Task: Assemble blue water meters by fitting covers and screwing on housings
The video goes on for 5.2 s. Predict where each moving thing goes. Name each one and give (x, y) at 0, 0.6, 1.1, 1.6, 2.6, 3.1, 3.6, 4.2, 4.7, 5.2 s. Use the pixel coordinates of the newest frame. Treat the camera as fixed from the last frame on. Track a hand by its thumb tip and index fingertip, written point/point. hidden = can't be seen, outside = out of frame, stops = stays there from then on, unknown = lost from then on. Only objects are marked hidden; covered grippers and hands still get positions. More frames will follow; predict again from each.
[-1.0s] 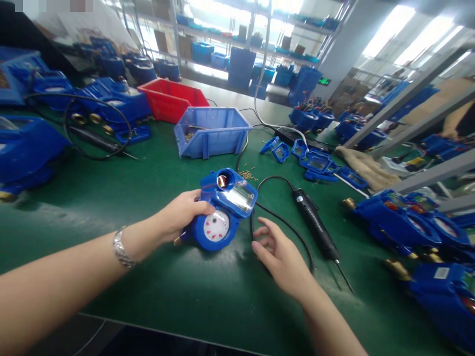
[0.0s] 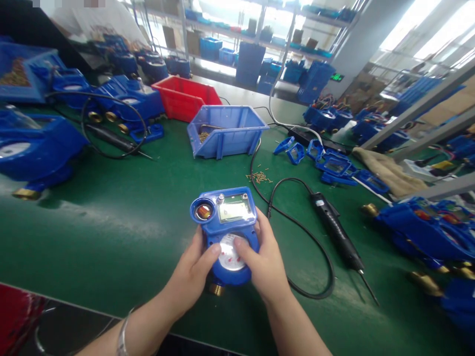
blue water meter with brass fittings: (226, 235) (236, 232) (235, 236) (233, 237) (227, 237) (223, 239) (230, 243) (231, 242) (235, 242) (246, 236)
left hand: (219, 239)/(215, 217) (215, 277)/(239, 243) (228, 286)/(243, 240) (235, 283)/(239, 248) (223, 276)/(227, 254) (209, 216)/(208, 207) (223, 222)/(217, 205) (220, 222)/(212, 202) (224, 222)/(217, 202) (242, 223)/(236, 217)
right hand: (237, 235)/(246, 205) (247, 242)/(264, 209) (229, 291)/(246, 242) (217, 278)/(240, 241) (225, 285)/(244, 246) (254, 209)/(248, 205) (244, 215)/(239, 204) (245, 208)/(236, 197) (246, 210)/(242, 203) (258, 221)/(262, 200)

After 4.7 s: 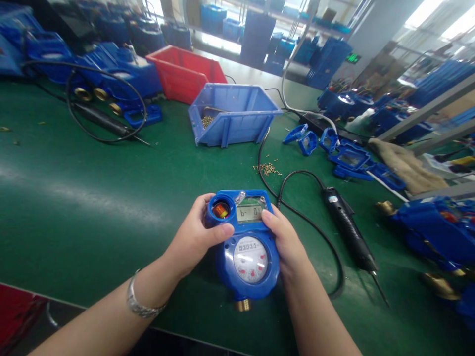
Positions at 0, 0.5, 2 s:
blue water meter with brass fittings: (245, 244) (256, 237) (290, 257)
left hand: (234, 224)/(224, 198) (253, 223)/(245, 214) (282, 293)/(275, 229)
right hand: (259, 210)/(252, 199) (273, 223)/(274, 196) unknown

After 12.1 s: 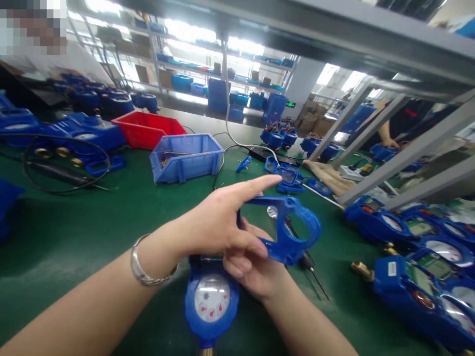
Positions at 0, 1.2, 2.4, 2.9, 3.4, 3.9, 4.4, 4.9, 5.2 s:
blue water meter with brass fittings: (212, 293) (212, 293) (212, 293) (192, 273) (203, 270) (201, 263) (204, 267) (207, 271) (212, 272)
blue meter cover with clear window: (281, 227) (245, 206) (270, 204) (263, 203) (221, 234) (210, 242) (212, 243) (215, 245) (218, 245)
left hand: (263, 250)/(278, 181) (224, 198)/(230, 185) unknown
right hand: (240, 217)/(247, 243) (247, 248)/(239, 200) (294, 209)/(262, 194) (278, 212)/(255, 193) (228, 255)/(218, 215) (223, 261)/(206, 227) (221, 265)/(209, 228) (227, 232)/(227, 217) (231, 221)/(220, 231)

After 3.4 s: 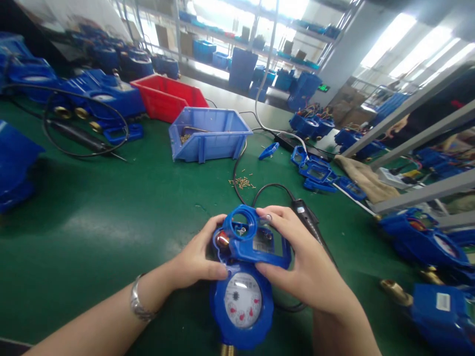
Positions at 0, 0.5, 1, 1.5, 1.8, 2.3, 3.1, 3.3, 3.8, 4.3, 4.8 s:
blue water meter with brass fittings: (240, 287) (238, 277) (239, 280) (245, 288) (248, 288) (244, 288) (233, 297) (222, 287) (204, 296) (212, 259) (198, 245)
blue meter cover with clear window: (258, 238) (242, 245) (243, 245) (244, 244) (245, 244) (242, 244) (220, 333) (207, 322) hidden hidden hidden
left hand: (228, 269)/(234, 220) (198, 252)/(230, 219) (234, 254)/(231, 223) (240, 248)/(230, 224) (242, 249)/(231, 223) (242, 251)/(238, 233) (209, 296)/(213, 235) (197, 278)/(199, 220) (199, 246)/(216, 277) (208, 259)/(222, 249) (197, 241)/(215, 242)
right hand: (259, 261)/(252, 212) (251, 265)/(234, 223) (247, 267)/(235, 223) (262, 235)/(254, 212) (259, 217)/(245, 226) (257, 220)/(250, 229) (229, 353)/(250, 241) (214, 342)/(247, 249) (208, 347)/(219, 309) (246, 285)/(224, 268) (202, 259)/(203, 257)

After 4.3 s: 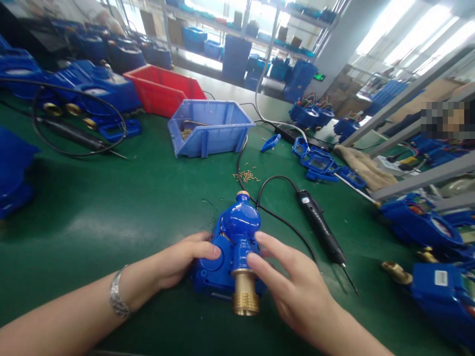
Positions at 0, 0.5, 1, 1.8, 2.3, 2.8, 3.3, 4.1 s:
blue water meter with brass fittings: (234, 252) (222, 243) (209, 220) stops
small brass screws: hidden hidden hidden (256, 177) (265, 185) (229, 210) (243, 198) (242, 238)
left hand: (225, 253)/(236, 243) (214, 236)/(228, 236) (202, 218)/(210, 220) (200, 217)/(211, 219) (201, 218)/(209, 218) (201, 216)/(212, 215) (203, 216)/(211, 218) (202, 217)/(208, 220)
right hand: (266, 275)/(245, 260) (220, 253)/(220, 251) (244, 171)/(244, 166) (253, 167)/(254, 167) (267, 183)/(269, 184) (229, 209)/(231, 209) (246, 202)/(251, 193) (243, 237)/(243, 241)

